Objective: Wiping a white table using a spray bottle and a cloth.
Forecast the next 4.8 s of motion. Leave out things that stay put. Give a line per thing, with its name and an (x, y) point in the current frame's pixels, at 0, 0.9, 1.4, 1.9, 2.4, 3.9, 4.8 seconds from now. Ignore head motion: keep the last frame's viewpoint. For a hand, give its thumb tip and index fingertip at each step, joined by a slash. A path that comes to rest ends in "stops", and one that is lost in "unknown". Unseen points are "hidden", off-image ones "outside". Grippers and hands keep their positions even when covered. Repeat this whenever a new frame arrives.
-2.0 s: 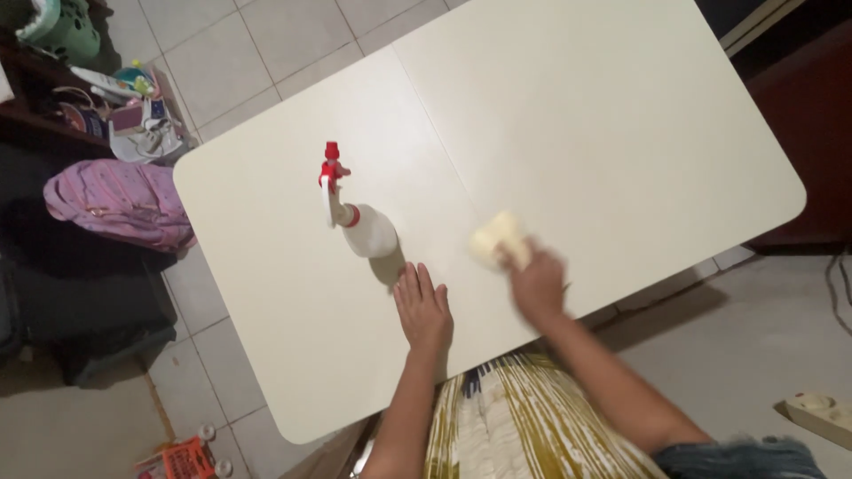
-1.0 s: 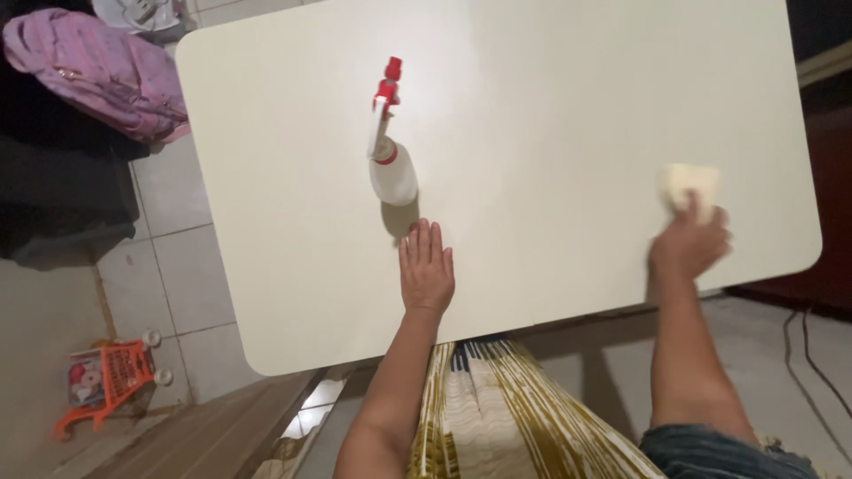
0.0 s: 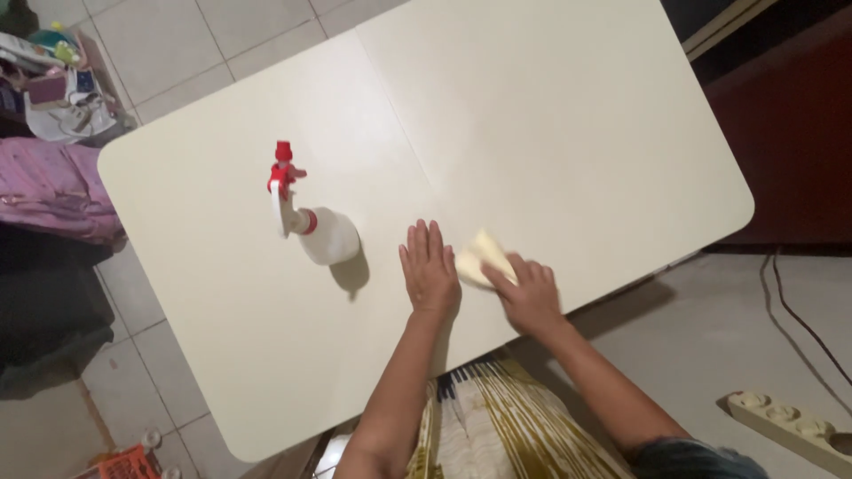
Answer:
pale yellow cloth: (486, 263) (441, 313) (381, 269) (399, 142) (400, 267) (418, 294) (393, 291)
white spray bottle with red nozzle: (313, 224) (313, 224) (248, 248) (224, 268) stops
left hand: (448, 249)/(432, 223) (383, 259)/(327, 272) (302, 258)/(250, 263) (344, 286)/(303, 292) (351, 285)/(322, 276) stops
right hand: (503, 274)/(495, 250) (460, 311)/(441, 301) (382, 281)/(410, 258) (413, 166)/(399, 146) (423, 278)/(402, 268) (438, 314)/(418, 301) (414, 301)/(394, 293)

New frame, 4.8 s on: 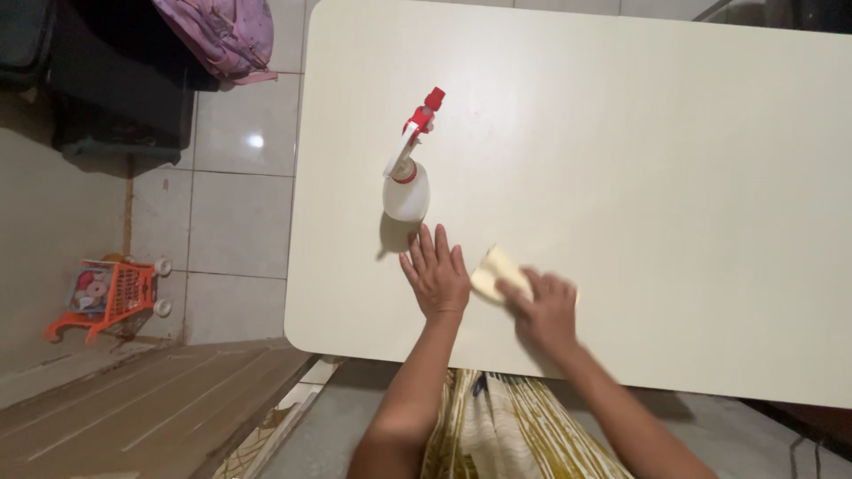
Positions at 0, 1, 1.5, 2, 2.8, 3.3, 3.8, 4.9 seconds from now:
pale yellow cloth: (502, 277) (520, 216) (517, 216) (506, 243) (501, 286) (501, 181) (510, 269) (513, 157)
left hand: (457, 248)/(437, 227) (518, 219)/(533, 192) (515, 226)/(536, 205) (497, 245)/(531, 226) (490, 288)/(533, 278) (506, 193)/(513, 160) (501, 273)/(538, 258) (519, 160)/(540, 133)
right hand: (514, 297)/(504, 279) (584, 221)/(609, 198) stops

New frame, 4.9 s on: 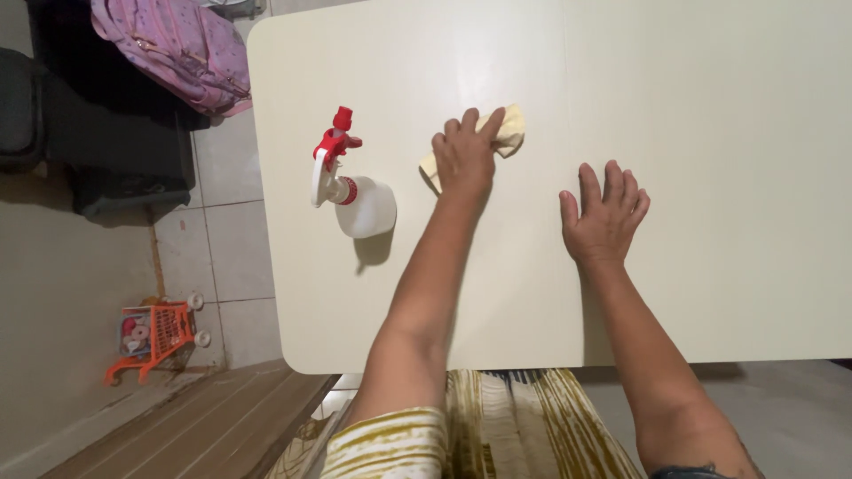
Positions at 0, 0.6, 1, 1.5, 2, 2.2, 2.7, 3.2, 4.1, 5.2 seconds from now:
pale yellow cloth: (479, 144) (495, 254) (480, 171) (497, 239) (494, 218) (496, 286) (484, 149) (500, 288) (497, 292) (484, 182)
left hand: (486, 145)/(503, 113) (489, 255)/(526, 237) (493, 177)/(508, 150) (492, 242)/(525, 221) (504, 223)/(522, 197) (495, 286)/(527, 271) (497, 152)/(506, 122) (496, 292)/(531, 276) (496, 292)/(527, 278) (490, 188)/(513, 156)

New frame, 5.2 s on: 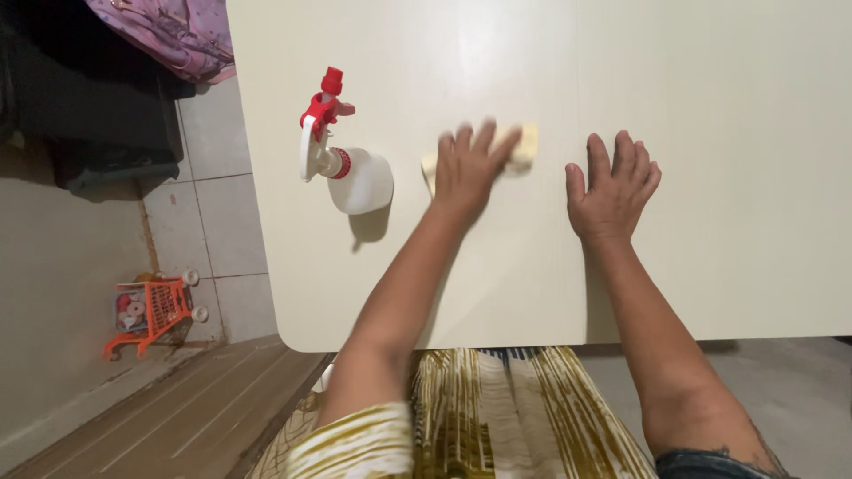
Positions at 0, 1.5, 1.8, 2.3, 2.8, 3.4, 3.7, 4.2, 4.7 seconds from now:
pale yellow cloth: (487, 156) (491, 277) (468, 116) (487, 275) (476, 119) (492, 259) (476, 114) (498, 281) (488, 129)
left hand: (494, 163)/(519, 128) (490, 277)/(523, 264) (473, 119)/(497, 85) (478, 276)/(521, 262) (481, 121)/(505, 85) (491, 262)/(527, 248) (478, 117)/(504, 80) (505, 287)/(537, 274) (493, 133)/(517, 101)

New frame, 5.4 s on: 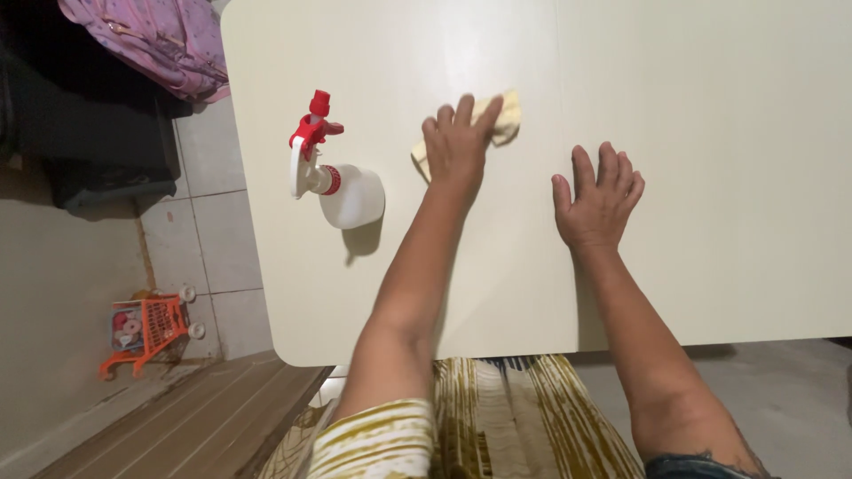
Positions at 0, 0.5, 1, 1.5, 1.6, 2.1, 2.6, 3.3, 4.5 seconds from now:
pale yellow cloth: (473, 130) (481, 275) (470, 135) (481, 285) (482, 250) (468, 176) (471, 224) (469, 283) (475, 196)
left hand: (480, 134)/(498, 97) (486, 287)/(516, 268) (480, 139)/(500, 106) (481, 286)/(514, 272) (480, 255)/(516, 238) (483, 181)/(496, 151) (481, 234)/(504, 211) (472, 287)/(502, 271) (483, 200)/(502, 173)

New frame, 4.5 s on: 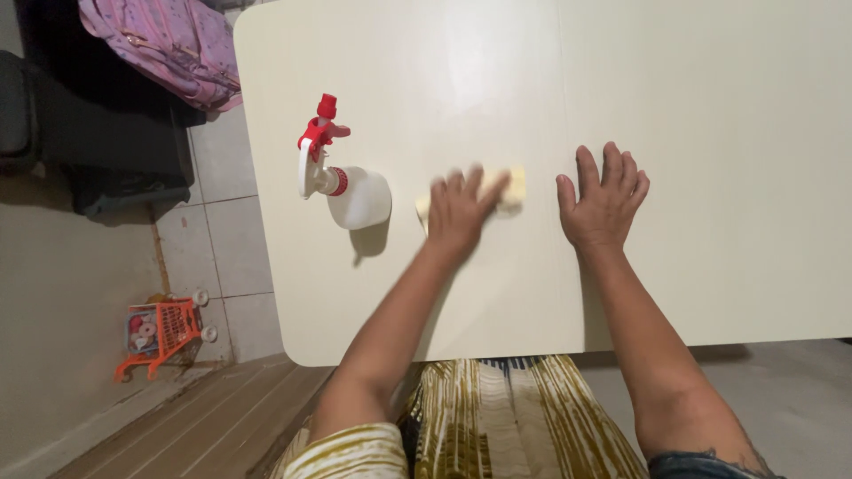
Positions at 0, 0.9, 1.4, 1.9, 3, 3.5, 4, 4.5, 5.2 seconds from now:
pale yellow cloth: (479, 197) (507, 206) (501, 229) (466, 136) (482, 156) (483, 243) (479, 180) (482, 198) (487, 275)
left hand: (487, 201)/(506, 173) (511, 208)/(541, 184) (507, 236)/(533, 212) (481, 140)/(494, 106) (493, 162)/(509, 129) (492, 254)/(516, 232) (492, 187)/(508, 157) (488, 199)/(514, 173) (491, 278)/(520, 263)

